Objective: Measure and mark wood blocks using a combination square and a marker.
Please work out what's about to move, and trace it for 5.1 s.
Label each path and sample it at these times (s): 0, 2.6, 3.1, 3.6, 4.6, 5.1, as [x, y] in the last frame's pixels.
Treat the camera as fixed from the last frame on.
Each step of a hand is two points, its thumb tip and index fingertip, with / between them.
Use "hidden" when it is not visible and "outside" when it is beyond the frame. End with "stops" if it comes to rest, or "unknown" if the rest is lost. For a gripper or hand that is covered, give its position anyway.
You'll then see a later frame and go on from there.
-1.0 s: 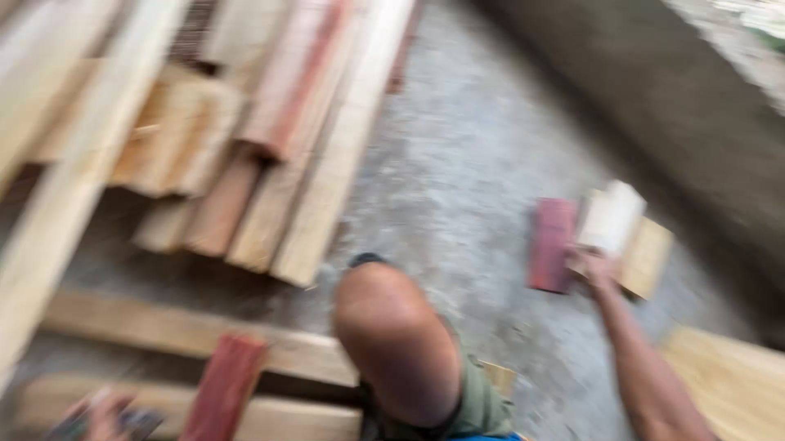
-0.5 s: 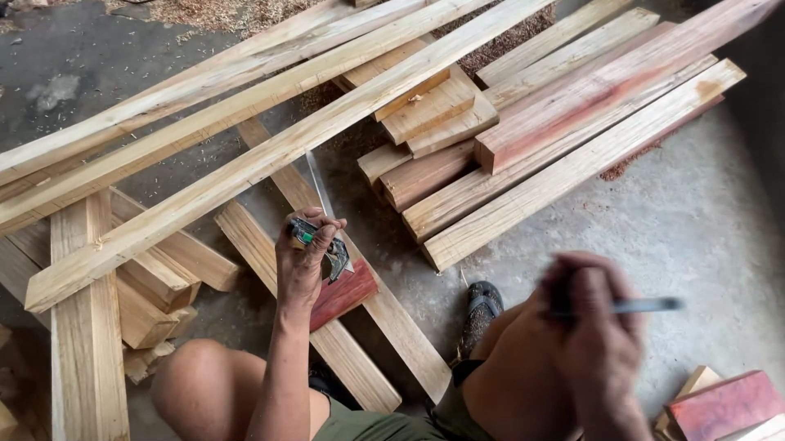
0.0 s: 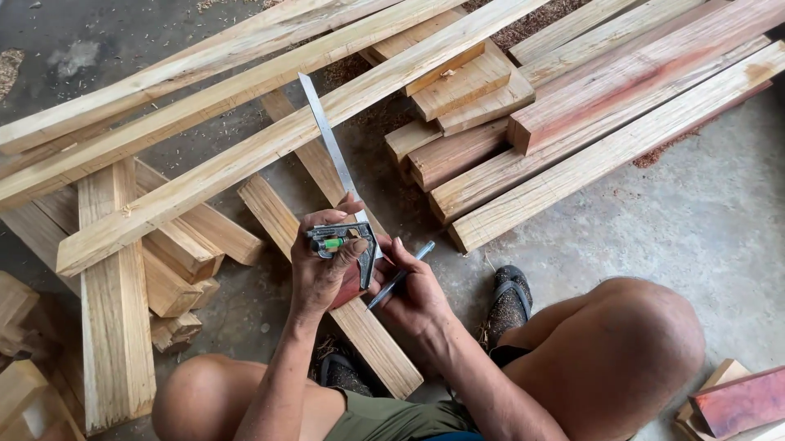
combination square: [352, 227] hidden hidden [500, 222] [413, 254] [436, 256]
blue-grey marker: [401, 274] hidden hidden [455, 254] [451, 294] [469, 292]
red wood block: [351, 284] [351, 284] [351, 284] [351, 284] [351, 284] [368, 264]

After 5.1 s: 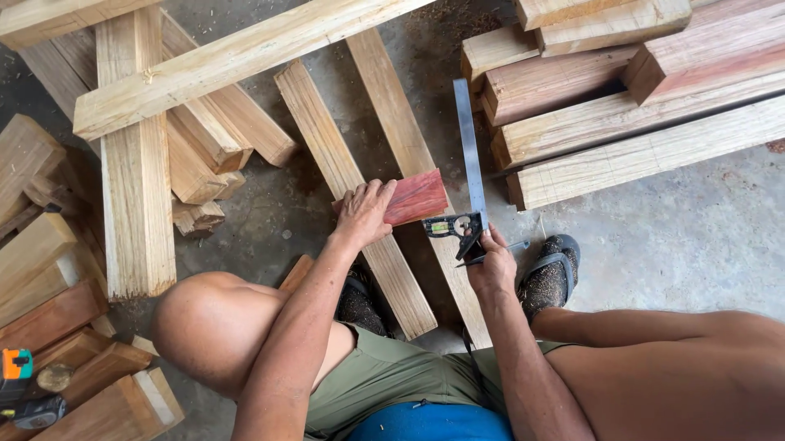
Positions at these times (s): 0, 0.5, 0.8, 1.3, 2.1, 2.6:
combination square: [473, 220] [458, 240] stops
blue-grey marker: [505, 250] [466, 257] [492, 247] [476, 231] [450, 221] [471, 216]
red wood block: [400, 200] [366, 158] [373, 162] [421, 175] [430, 180] [383, 158]
left hand: [385, 231]/[391, 179] [336, 157]/[383, 156] [343, 160]/[388, 157] [408, 210]/[409, 155] [419, 214]/[419, 156] [364, 160]/[400, 161]
right hand: [484, 232]/[483, 218] [452, 263]/[451, 259] [473, 245]/[474, 244] [468, 210]/[458, 210] [435, 209]/[441, 195] [454, 201]/[458, 189]

